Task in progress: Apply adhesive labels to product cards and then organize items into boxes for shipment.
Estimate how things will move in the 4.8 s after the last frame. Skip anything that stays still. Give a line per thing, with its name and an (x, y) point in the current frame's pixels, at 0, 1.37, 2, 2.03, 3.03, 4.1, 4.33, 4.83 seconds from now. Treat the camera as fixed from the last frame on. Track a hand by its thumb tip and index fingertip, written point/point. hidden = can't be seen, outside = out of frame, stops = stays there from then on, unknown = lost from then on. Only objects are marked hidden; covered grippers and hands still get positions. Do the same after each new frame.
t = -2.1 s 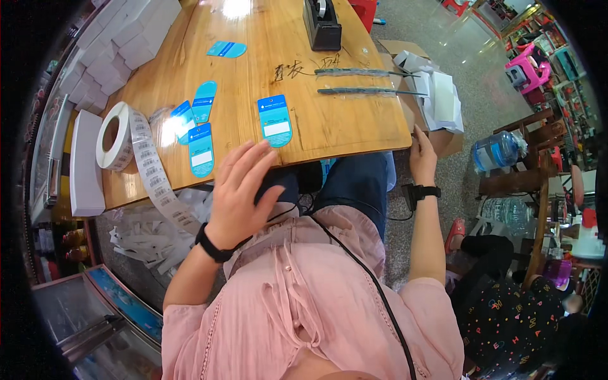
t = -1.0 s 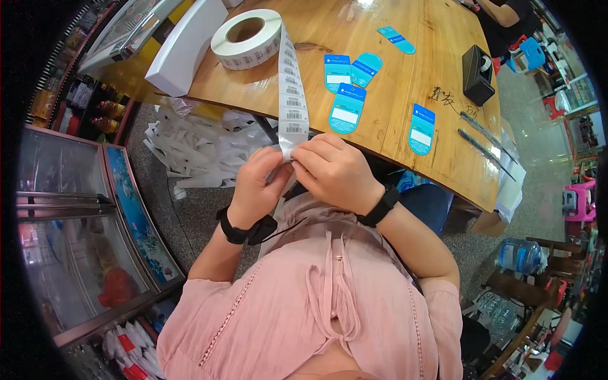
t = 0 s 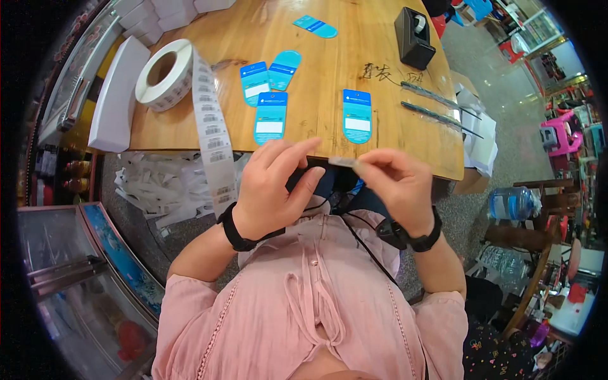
blue product card: (271, 118) (271, 118) (271, 118) (271, 118) (337, 110) stops
blue product card: (255, 83) (255, 83) (255, 83) (255, 83) (255, 83) (255, 83) (273, 95) (290, 109)
blue product card: (283, 70) (283, 70) (283, 70) (283, 70) (283, 70) (349, 112) (392, 120) (368, 114)
white barcode sticker: (343, 162) (358, 128) (357, 125) (358, 125) hidden hidden hidden hidden
left hand: (312, 171)/(318, 154) (344, 174)/(350, 142) (340, 172)/(351, 139) (340, 172)/(351, 139) (345, 153)/(336, 113) (283, 143)/(273, 101) (296, 149)/(280, 113) (317, 169)/(314, 130)
right hand: (358, 167)/(360, 157) (370, 123)/(371, 130) (384, 126)/(399, 102) (384, 128)/(401, 100) (447, 167)/(456, 156) (355, 133)/(360, 114) (393, 126)/(403, 109) (370, 132)/(370, 117)

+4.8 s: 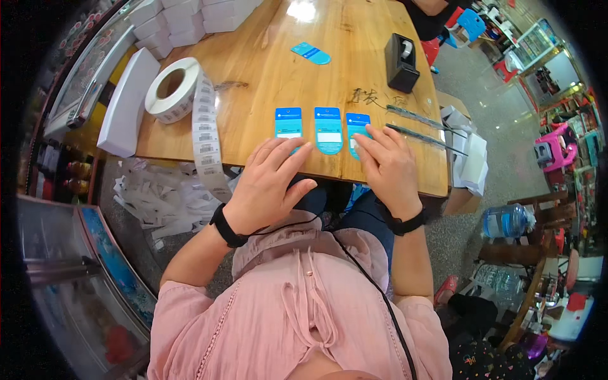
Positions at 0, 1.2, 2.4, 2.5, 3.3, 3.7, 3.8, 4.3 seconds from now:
blue product card: (359, 135) (354, 139) (364, 135) (365, 135) (362, 136) (363, 136) (364, 136) (375, 152)
white barcode sticker: hidden (245, 198) (367, 151) (367, 150) (364, 151) (363, 151) (364, 150) hidden
left hand: (309, 183)/(309, 148) (216, 201)/(211, 194) (351, 194)/(361, 161) (351, 194)/(361, 161) (353, 194)/(362, 162) (352, 194)/(361, 161) (352, 194)/(361, 161) (348, 192)/(361, 158)
right hand: (361, 152)/(361, 138) (262, 202)/(253, 195) (385, 147)/(386, 150) (384, 146)/(384, 149) (376, 146)/(376, 151) (375, 147)/(376, 152) (373, 148)/(375, 151) (381, 191)/(379, 170)

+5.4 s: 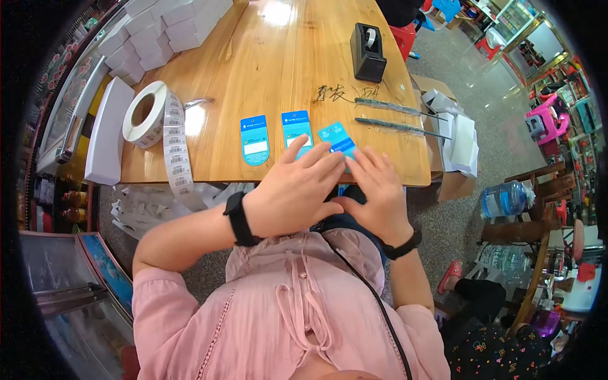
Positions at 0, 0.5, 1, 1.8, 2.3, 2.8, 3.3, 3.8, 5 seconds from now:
blue product card: (339, 142) (354, 139) (341, 133) (334, 135) (334, 135) (334, 135) (334, 135) (338, 136) (339, 138)
white barcode sticker: hidden hidden hidden (202, 217) (227, 225) (238, 216) (296, 197) (344, 146) (342, 147)
left hand: (336, 204)/(339, 161) (282, 200)/(281, 166) (298, 195)/(297, 157) (189, 205)/(180, 193) (228, 238)/(224, 228) (227, 228)/(224, 229) (280, 210)/(278, 202) (328, 194)/(335, 159) (329, 193)/(334, 159)
right hand: (351, 191)/(360, 161) (359, 157)/(367, 140) (343, 155)/(342, 141) (322, 173)/(320, 161) (232, 232)/(222, 227) (248, 221)/(234, 218) (309, 197)/(310, 187) (358, 140)/(358, 143) (351, 140)/(353, 146)

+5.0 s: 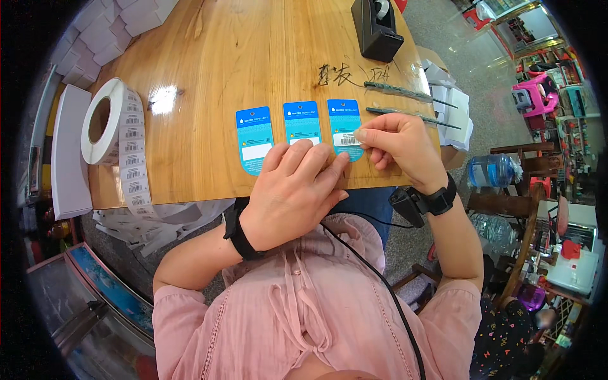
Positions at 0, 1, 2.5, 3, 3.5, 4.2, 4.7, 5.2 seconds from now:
roll of barcode labels: (106, 122) (106, 122) (106, 141) stops
blue product card: (302, 126) (302, 126) (302, 126) (302, 126) (302, 126) (313, 135) stops
blue product card: (346, 130) (424, 165) hidden hidden hidden hidden hidden hidden
white barcode sticker: hidden hidden (223, 238) (238, 237) (285, 218) (317, 147) stops
left hand: (337, 197)/(343, 160) (287, 212)/(298, 189) (229, 251)/(222, 245) (213, 250)/(205, 248) (270, 231)/(266, 228) (306, 199)/(311, 168) stops
right hand: (360, 133)/(360, 137) (441, 190)/(445, 182) (235, 237)/(226, 236) (258, 233)/(246, 235) (301, 213)/(298, 194) (334, 140)/(334, 143) (329, 141)/(330, 145) (329, 142)/(330, 147)

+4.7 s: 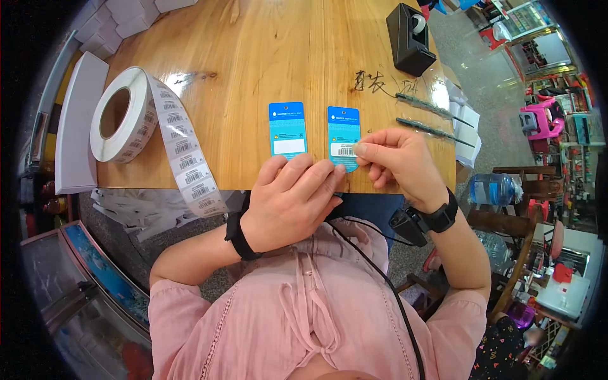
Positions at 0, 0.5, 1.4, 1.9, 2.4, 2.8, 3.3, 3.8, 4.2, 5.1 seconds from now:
roll of barcode labels: (122, 115) (122, 115) (122, 115) (136, 78) (191, 88) (163, 76) (148, 92) (145, 96) (146, 96) (155, 85)
blue product card: (344, 139) (343, 140) (413, 169) hidden hidden hidden hidden hidden hidden hidden
white barcode sticker: hidden hidden hidden hidden hidden hidden (228, 176) (247, 201) (271, 199) (339, 153)
left hand: (329, 201)/(338, 170) (328, 202)/(338, 171) (212, 175)/(191, 134) (155, 101)/(141, 84) (183, 114)/(171, 95) (157, 116)/(143, 94) (227, 187)/(217, 182) (246, 217)/(240, 203) (241, 227)/(232, 213) (290, 193)/(295, 162)
right hand: (359, 145)/(358, 149) (358, 146)/(357, 151) (432, 195)/(438, 185) (412, 175)/(415, 168) (257, 207)/(224, 189) (236, 193)/(213, 166) (249, 190)/(232, 176) (262, 209)/(255, 199) (280, 197)/(281, 190) (356, 152)/(353, 151)

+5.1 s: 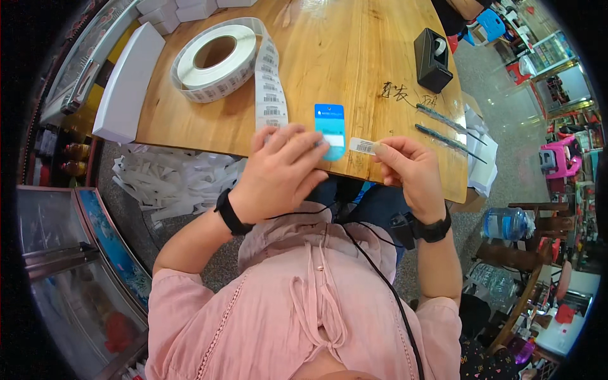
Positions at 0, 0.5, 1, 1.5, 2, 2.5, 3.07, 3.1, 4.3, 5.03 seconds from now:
blue product card: (330, 132) (336, 137) (337, 137) (337, 137) (338, 138) (355, 160) (353, 168) (360, 168) hidden hidden
white barcode sticker: (363, 146) (343, 150) (344, 150) (342, 150) (341, 149) (352, 167) (352, 178) (358, 179) hidden hidden
left hand: (316, 175)/(324, 147) (322, 189)/(335, 163) (322, 189)/(335, 163) (321, 188)/(335, 163) (320, 186)/(336, 163) (315, 178)/(323, 161) (343, 161)/(344, 160) (345, 164)/(345, 162) outside outside
right hand: (378, 146)/(375, 147) (357, 145)/(359, 149) (356, 145)/(358, 150) (355, 145)/(357, 150) (354, 147)/(363, 144) (366, 184)/(356, 165) (387, 164)/(377, 157) (389, 167)/(378, 162) (460, 186)/(456, 173) (461, 183)/(459, 173)

